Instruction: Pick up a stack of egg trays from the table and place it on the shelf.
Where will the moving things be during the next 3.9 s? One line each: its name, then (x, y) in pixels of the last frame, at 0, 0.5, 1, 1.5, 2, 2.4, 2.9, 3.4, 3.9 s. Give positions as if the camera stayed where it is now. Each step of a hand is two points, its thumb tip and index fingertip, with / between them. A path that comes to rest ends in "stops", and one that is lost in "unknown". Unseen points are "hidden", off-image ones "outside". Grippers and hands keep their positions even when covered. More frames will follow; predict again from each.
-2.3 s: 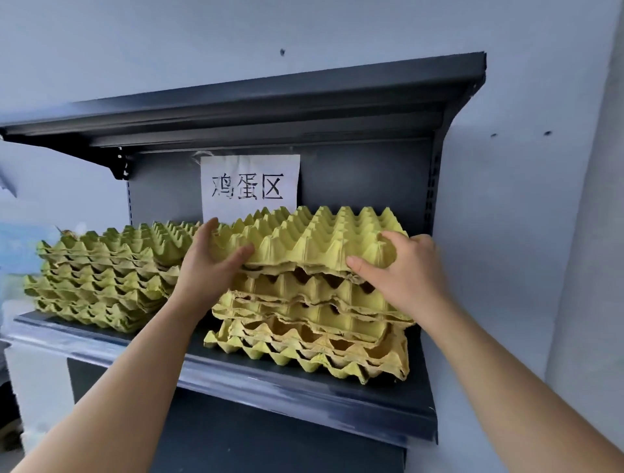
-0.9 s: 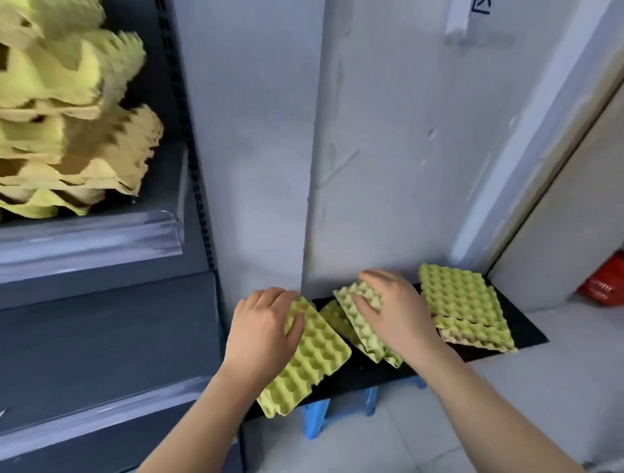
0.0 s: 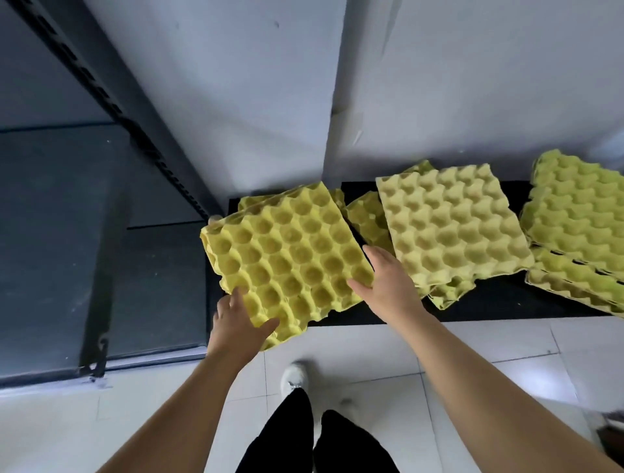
bright yellow egg tray stack: (286, 259) (285, 257) (285, 258) (281, 240) (274, 266) outside hidden hidden outside
left hand: (277, 320)/(242, 287) (290, 315)/(247, 300) (283, 310)/(234, 291) (264, 291)/(220, 262) (258, 374)/(139, 309) outside unknown
right hand: (348, 275)/(366, 241) (334, 286)/(351, 242) (323, 281)/(352, 238) (326, 266)/(364, 226) (362, 304)/(421, 225) outside/(183, 345) unknown

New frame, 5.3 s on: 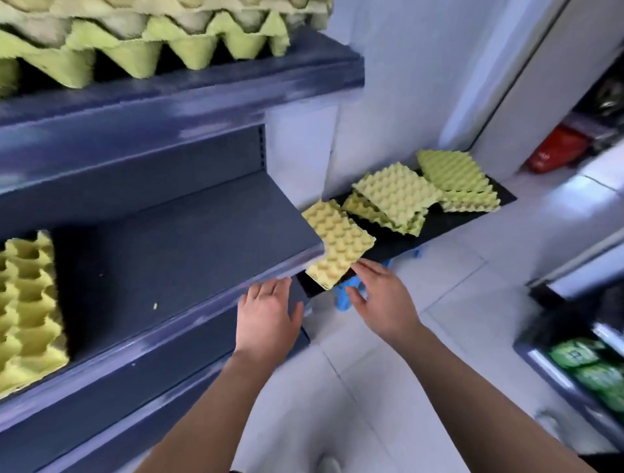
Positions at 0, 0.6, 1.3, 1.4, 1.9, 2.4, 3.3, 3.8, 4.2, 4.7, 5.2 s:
tan-yellow egg tray stack: (334, 242) (334, 242) (334, 242) (334, 242) (323, 240) (341, 213) (307, 210) (143, 309) (38, 313) outside (18, 309)
left hand: (295, 314)/(284, 291) (371, 241)/(358, 228) (354, 246)/(329, 242) (351, 251)/(322, 249) (339, 259)/(305, 260) (361, 227)/(324, 228) (378, 243)/(336, 260) (232, 388)/(89, 428) (58, 407)/outside outside outside
right hand: (350, 292)/(355, 276) (410, 226)/(409, 216) (374, 220)/(370, 210) (368, 225)/(364, 214) (357, 241)/(351, 218) (380, 211)/(376, 184) (391, 196)/(380, 149) (255, 294)/(234, 231) (130, 305)/(126, 242) (24, 322)/(59, 268) outside/(41, 291)

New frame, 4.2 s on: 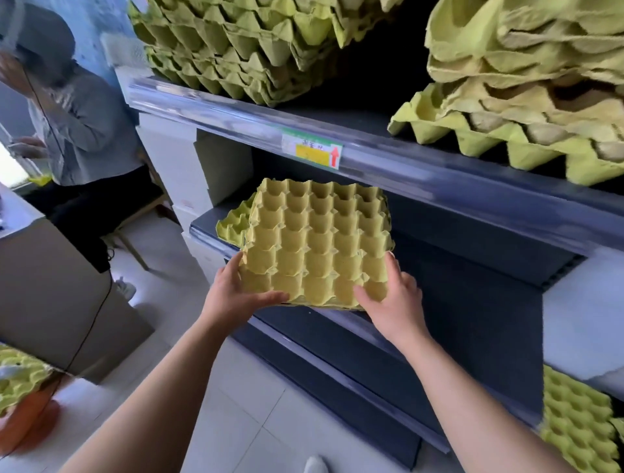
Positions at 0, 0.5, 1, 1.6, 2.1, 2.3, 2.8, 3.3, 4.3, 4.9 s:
tan-yellow egg tray stack: (317, 244) (297, 215) (293, 218) (303, 216) stops
left hand: (291, 296)/(248, 249) (263, 237)/(243, 210) (254, 228)/(245, 206) (286, 244)/(291, 234) (441, 384)/(443, 371) outside/(545, 450) outside outside outside outside
right hand: (356, 285)/(388, 250) (312, 244)/(345, 232) (295, 239)/(327, 235) (329, 264)/(347, 254) (533, 460)/(549, 455) outside outside outside outside outside

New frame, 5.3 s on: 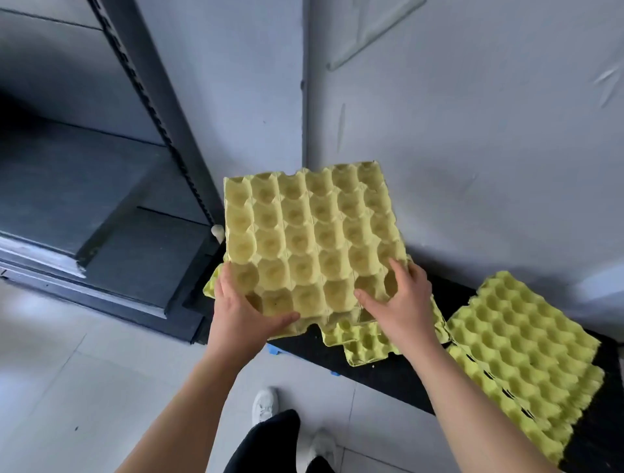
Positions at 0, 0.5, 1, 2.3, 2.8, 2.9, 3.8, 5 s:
pale yellow egg tray stack: (312, 246) (70, 212) outside outside outside outside outside outside
left hand: (300, 315)/(235, 256) (7, 310)/outside outside outside outside outside outside (221, 385)/(237, 359)
right hand: (354, 289)/(387, 256) (92, 253)/(142, 203) outside outside outside outside outside outside

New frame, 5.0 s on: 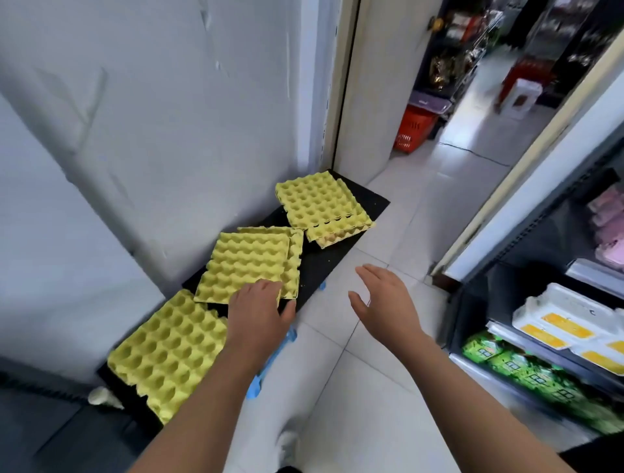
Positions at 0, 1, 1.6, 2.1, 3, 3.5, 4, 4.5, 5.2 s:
yellow-green egg tray stack: (316, 199) (316, 199) (314, 195) (313, 184) (290, 156) (228, 209) outside hidden hidden
left hand: (289, 307)/(277, 298) (322, 196)/(305, 191) (314, 217)/(286, 210) (315, 203)/(289, 201) (301, 182)/(261, 182) (274, 246)/(215, 271) outside unknown
right hand: (352, 289)/(357, 263) (352, 188)/(354, 180) (335, 205)/(344, 193) (334, 194)/(340, 180) (319, 163)/(316, 145) (266, 202)/(243, 173) (140, 446)/(88, 378) outside unknown

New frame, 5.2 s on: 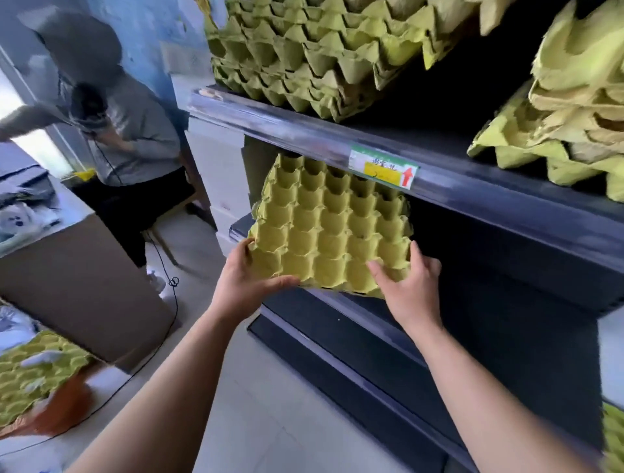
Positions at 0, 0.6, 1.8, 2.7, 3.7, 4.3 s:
yellow-green egg tray stack: (331, 226) (324, 197) (312, 198) hidden hidden hidden
left hand: (298, 280)/(262, 238) (296, 215)/(276, 186) (369, 308)/(376, 291) outside outside outside
right hand: (370, 263)/(413, 239) (347, 235)/(385, 214) (412, 351)/(437, 356) outside unknown

